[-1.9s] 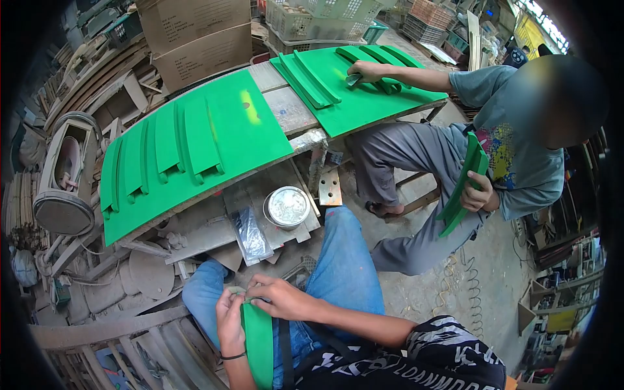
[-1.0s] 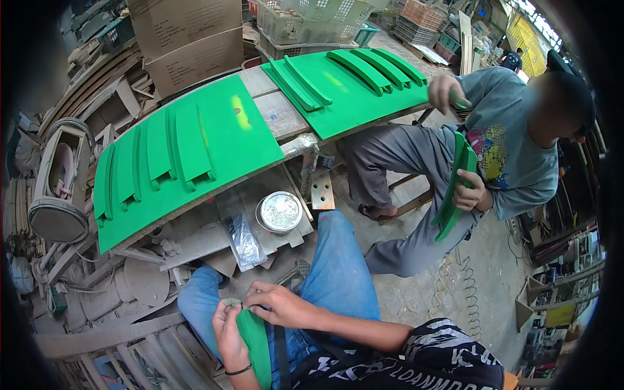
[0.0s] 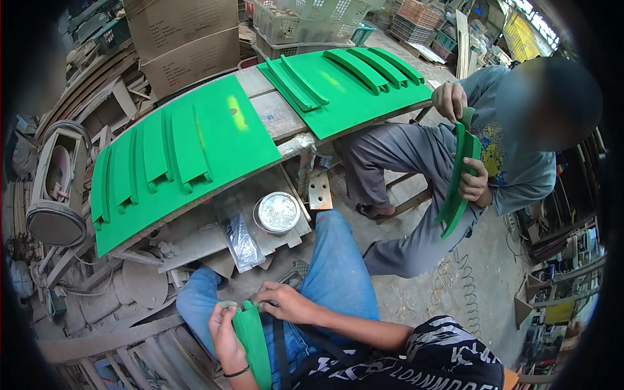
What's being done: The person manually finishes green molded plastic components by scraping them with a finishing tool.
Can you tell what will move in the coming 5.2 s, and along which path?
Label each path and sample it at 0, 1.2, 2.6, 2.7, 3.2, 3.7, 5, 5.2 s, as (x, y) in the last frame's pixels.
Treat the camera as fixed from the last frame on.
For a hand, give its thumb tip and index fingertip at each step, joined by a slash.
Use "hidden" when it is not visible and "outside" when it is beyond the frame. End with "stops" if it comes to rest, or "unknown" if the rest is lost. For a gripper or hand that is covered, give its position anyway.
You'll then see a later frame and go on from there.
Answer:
curved green channel piece: (253, 343) (255, 343) (251, 343) (251, 340) (248, 335) (248, 334) (262, 354) (268, 357)
small flat finishing scraper: (253, 303) (257, 301) (248, 302) (253, 302) (257, 298) hidden (270, 306) (281, 320)
left hand: (232, 306)/(234, 306) (237, 304)/(238, 306) (227, 299)/(229, 301) (227, 299)/(229, 300) (232, 295)/(233, 298) (234, 296)/(237, 298) (250, 303)/(250, 303) (258, 314)/(257, 314)
right hand: (264, 307)/(255, 300) (268, 306)/(259, 301) (258, 307)/(252, 301) (261, 304)/(256, 299) (259, 302)/(257, 296) (254, 301)/(255, 300) (266, 303)/(270, 306) (275, 320)/(279, 320)

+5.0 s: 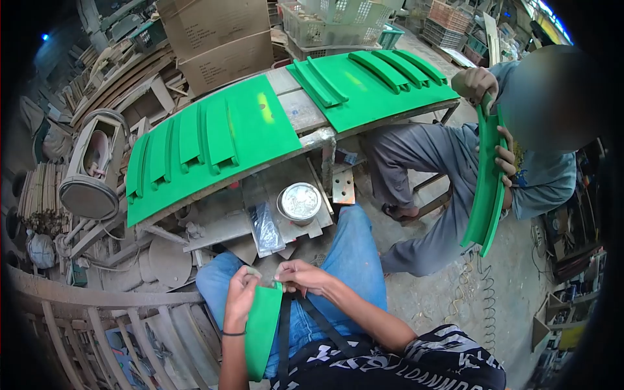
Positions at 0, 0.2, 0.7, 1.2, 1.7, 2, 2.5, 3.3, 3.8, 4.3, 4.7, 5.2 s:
curved green channel piece: (261, 327) (260, 322) (328, 282) (363, 242) (345, 243) (331, 249) (289, 281) (278, 284) (279, 277) (272, 267) (280, 264) (297, 263)
small flat finishing scraper: (276, 281) (278, 287) (349, 249) (384, 221) (349, 226) (336, 234) (303, 266) (285, 261) (292, 257) (301, 241) (293, 223) (295, 224)
left hand: (258, 276)/(259, 276) (258, 279)/(258, 278) (310, 224)/(311, 212) (361, 179)/(363, 171) (348, 186)/(353, 183) (334, 194)/(340, 190) (300, 213)/(298, 214) (294, 221)/(295, 226) (295, 211)/(297, 216) (273, 229)/(281, 238) (271, 229)/(287, 231) (291, 241)/(293, 235)
right hand: (273, 277)/(276, 281) (272, 285)/(277, 287) (345, 260)/(349, 248) (379, 225)/(383, 223) (348, 234)/(351, 232) (330, 243)/(336, 240) (307, 280)/(312, 270) (290, 276)/(296, 267) (295, 262)/(300, 254) (303, 248)/(303, 242) (307, 231)/(293, 222) (318, 232)/(288, 226)

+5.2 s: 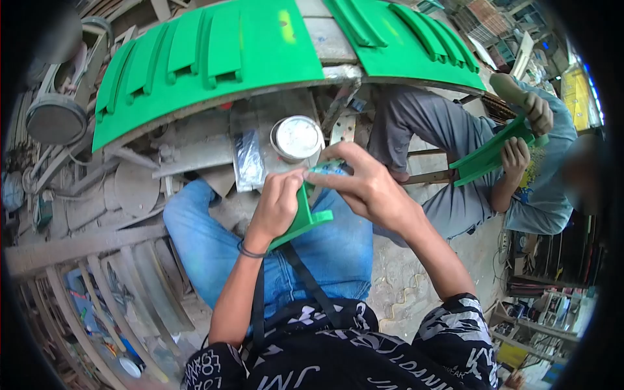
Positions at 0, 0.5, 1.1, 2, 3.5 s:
curved green channel piece: (300, 216) (273, 210) (294, 160) (267, 140) (288, 154)
small flat finishing scraper: (318, 172) (353, 180) (336, 207) (309, 249) (350, 196)
left hand: (298, 187)/(301, 180) (269, 162)/(287, 171) (269, 158)/(281, 154) (226, 93)/(258, 95) (254, 104)/(271, 106)
right hand: (342, 187)/(310, 172) (364, 194)/(349, 180) (309, 184)/(314, 157) (297, 264)/(295, 233) (355, 198)/(337, 178)

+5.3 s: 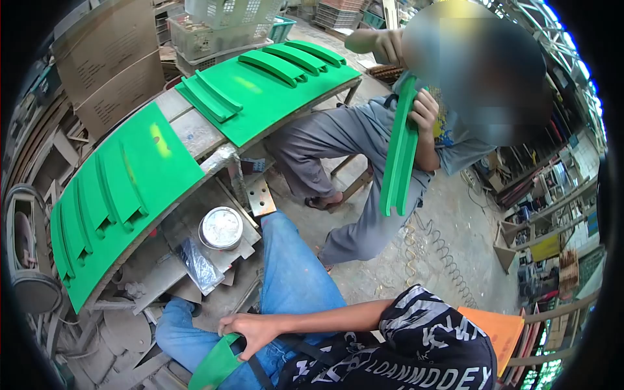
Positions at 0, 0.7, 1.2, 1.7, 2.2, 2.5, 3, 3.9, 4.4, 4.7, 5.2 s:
curved green channel piece: hidden (199, 357) (199, 373) (199, 370) (201, 369) (199, 371) (201, 371) (200, 369) (205, 359) (195, 357) (190, 358)
small flat finishing scraper: hidden (225, 317) (222, 317) (218, 312) (215, 316) (215, 313) (214, 314) (211, 314) (235, 301) (231, 295) (232, 293)

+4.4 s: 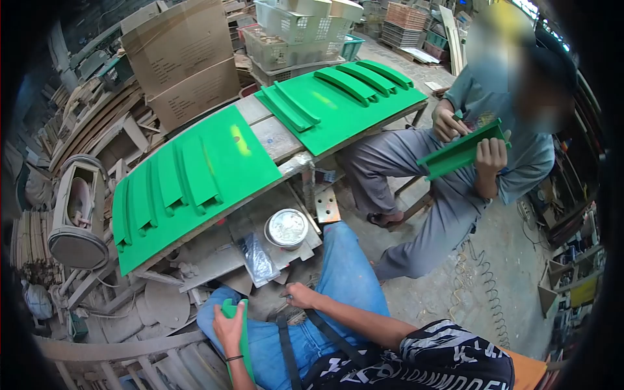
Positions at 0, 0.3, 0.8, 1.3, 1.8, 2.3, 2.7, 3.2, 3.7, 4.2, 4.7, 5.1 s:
curved green channel piece: (242, 341) (234, 336) (230, 335) (231, 339) (256, 332) (251, 330) (249, 331) (251, 329) (252, 331) stops
small flat finishing scraper: (286, 295) (284, 289) (286, 287) (285, 288) (254, 290) (255, 293) (248, 289) (249, 285) stops
left hand: (243, 305)/(221, 307) (239, 295)/(218, 291) (216, 285)/(216, 294) (200, 295)/(206, 304) (241, 290)/(247, 292) (234, 292)/(238, 293) (232, 291)/(235, 293) (236, 290)/(240, 291) stops
right hand: (285, 302)/(279, 296) (285, 296)/(279, 288) (287, 294)/(281, 285) (284, 293)/(278, 283) (261, 305)/(247, 291) (257, 307)/(244, 290) (253, 301)/(241, 286) (257, 297)/(243, 284) stops

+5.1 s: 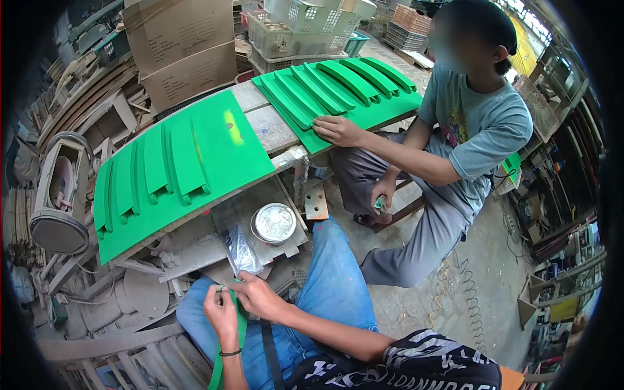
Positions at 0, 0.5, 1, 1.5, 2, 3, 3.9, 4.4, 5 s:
curved green channel piece: (240, 330) (232, 332) (220, 324) (216, 324) (216, 330) (247, 336) (230, 347) (236, 345) (239, 346)
small flat finishing scraper: (235, 283) (232, 289) (258, 202) (237, 178) (266, 128) (257, 284) (254, 284) (259, 281) (268, 288)
left hand: (223, 286)/(224, 293) (214, 286)/(216, 289) (194, 282)/(195, 282) (187, 285)/(193, 283) (191, 287)/(194, 285) (245, 295)/(239, 291) (254, 298)/(245, 299) (262, 297)/(253, 296) (266, 296)/(258, 294)
right hand: (242, 293)/(227, 282) (240, 301)/(225, 290) (261, 213)/(243, 192) (249, 184)/(233, 174) (269, 144)/(255, 125) (263, 287)/(247, 277) (269, 292)/(249, 290) (272, 290)/(257, 290) (280, 290)/(265, 287)

